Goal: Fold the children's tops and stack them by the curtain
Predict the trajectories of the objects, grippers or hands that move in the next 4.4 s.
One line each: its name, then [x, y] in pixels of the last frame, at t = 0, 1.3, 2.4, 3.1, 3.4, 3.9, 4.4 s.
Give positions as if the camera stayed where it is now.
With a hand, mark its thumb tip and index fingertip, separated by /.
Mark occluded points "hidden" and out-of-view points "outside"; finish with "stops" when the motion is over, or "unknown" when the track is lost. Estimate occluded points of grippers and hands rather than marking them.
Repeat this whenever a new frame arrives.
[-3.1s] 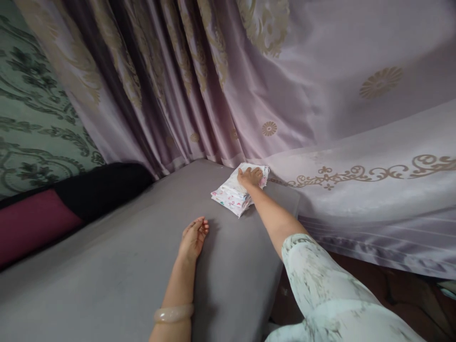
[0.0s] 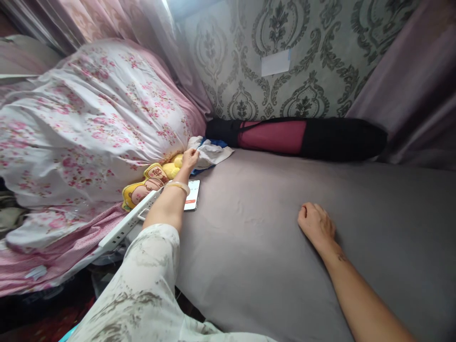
white long-sleeved baby top with bear pocket: hidden [283, 196] [341, 224] [345, 220] [341, 218] [338, 213] [340, 218]
right hand: [305, 209]/[303, 210] [315, 200]/[307, 195] [368, 219]/[358, 212] [368, 195]/[369, 201] [370, 197]/[371, 204] [369, 203]/[369, 209] [370, 205]/[369, 210]

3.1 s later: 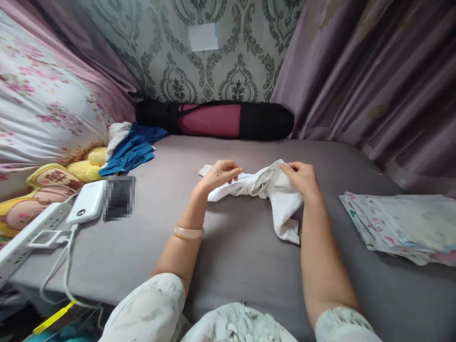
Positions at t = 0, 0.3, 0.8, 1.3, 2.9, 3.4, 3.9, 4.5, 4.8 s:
white long-sleeved baby top with bear pocket: [262, 185] [262, 185] [261, 181] [261, 184] [249, 140] [242, 141] [246, 147] stops
left hand: [245, 172]/[240, 177] [235, 196]/[234, 186] [226, 175]/[230, 171] [245, 184]/[241, 183] [198, 74]/[193, 74] [205, 92]/[202, 96] [209, 87]/[210, 91] [212, 88]/[211, 93] [209, 85]/[208, 93]
right hand: [279, 163]/[282, 167] [281, 164]/[284, 169] [281, 168]/[283, 173] [281, 170]/[282, 174] [320, 77]/[314, 88] [298, 92]/[296, 101] [303, 96]/[298, 101] [306, 99]/[300, 103] [307, 99]/[304, 105]

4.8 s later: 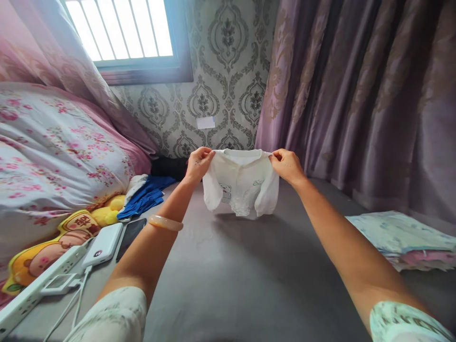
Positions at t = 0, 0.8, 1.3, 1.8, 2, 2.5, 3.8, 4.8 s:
white long-sleeved baby top with bear pocket: [240, 182] [240, 240] [239, 242] [237, 232] [236, 228] [236, 230] [238, 228] [239, 222]
left hand: [215, 152]/[214, 155] [217, 200]/[215, 204] [218, 202]/[218, 203] [218, 196]/[217, 198] [218, 193]/[218, 195] [222, 196]/[221, 197] [240, 203]/[239, 201] [243, 204]/[242, 200]
right hand: [268, 156]/[268, 158] [258, 198]/[259, 201] [255, 202]/[255, 203] [252, 198]/[253, 199] [251, 195]/[251, 197] [247, 196]/[247, 197] [243, 201]/[241, 197] [284, 231]/[288, 233]

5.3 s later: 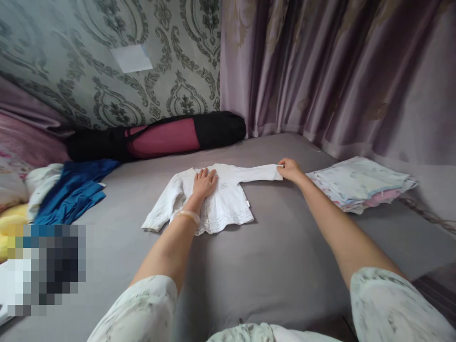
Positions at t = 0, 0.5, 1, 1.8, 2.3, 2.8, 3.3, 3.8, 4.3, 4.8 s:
left hand: [216, 177]/[215, 171] [217, 177]/[215, 171] [226, 166]/[229, 164] [227, 163]/[228, 163] [229, 164]/[228, 163] [228, 163]/[220, 162] [219, 164]/[220, 164] [219, 162]/[216, 162] [229, 173]/[229, 169] [231, 173]/[226, 166]
right hand: [278, 168]/[277, 167] [280, 171]/[282, 171] [276, 173]/[279, 174] [282, 170]/[282, 169] [281, 166]/[281, 164] [281, 169]/[280, 167] [280, 170]/[281, 168] [281, 170]/[283, 169] [235, 171]/[232, 167] [240, 172]/[239, 166]

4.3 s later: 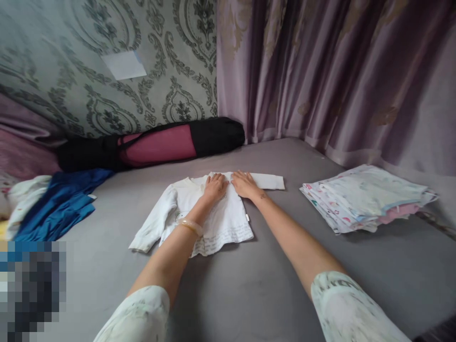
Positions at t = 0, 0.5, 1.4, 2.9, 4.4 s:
white long-sleeved baby top with bear pocket: [210, 214] [210, 214] [210, 214] [199, 213] [202, 212]
left hand: [227, 182]/[227, 178] [229, 182]/[224, 175] [212, 183]/[212, 175] [120, 221]/[113, 224] [178, 188]/[179, 183]
right hand: [233, 181]/[230, 176] [239, 182]/[238, 175] [227, 181]/[225, 174] [178, 187]/[182, 182] [177, 192]/[180, 181]

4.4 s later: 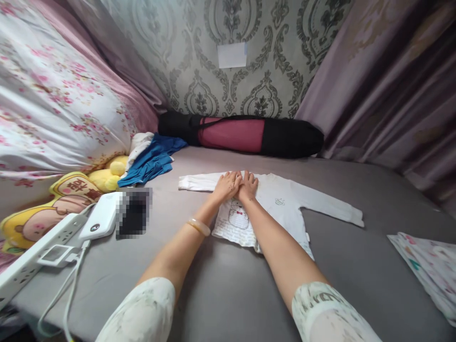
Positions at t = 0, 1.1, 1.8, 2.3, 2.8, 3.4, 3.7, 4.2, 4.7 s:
left hand: [239, 178]/[239, 173] [206, 182]/[204, 172] [225, 228]/[214, 233] [218, 228]/[211, 227] [226, 227]/[222, 220] [257, 248]/[252, 244] [257, 237]/[251, 241] [265, 253]/[260, 256] [246, 215]/[249, 209]
right hand: [235, 181]/[239, 172] [237, 175]/[241, 168] [305, 241]/[314, 255] [308, 253]/[318, 266] [302, 244]/[304, 239] [269, 252]/[264, 248] [270, 245]/[267, 246] [269, 243]/[262, 240] [272, 226]/[264, 221]

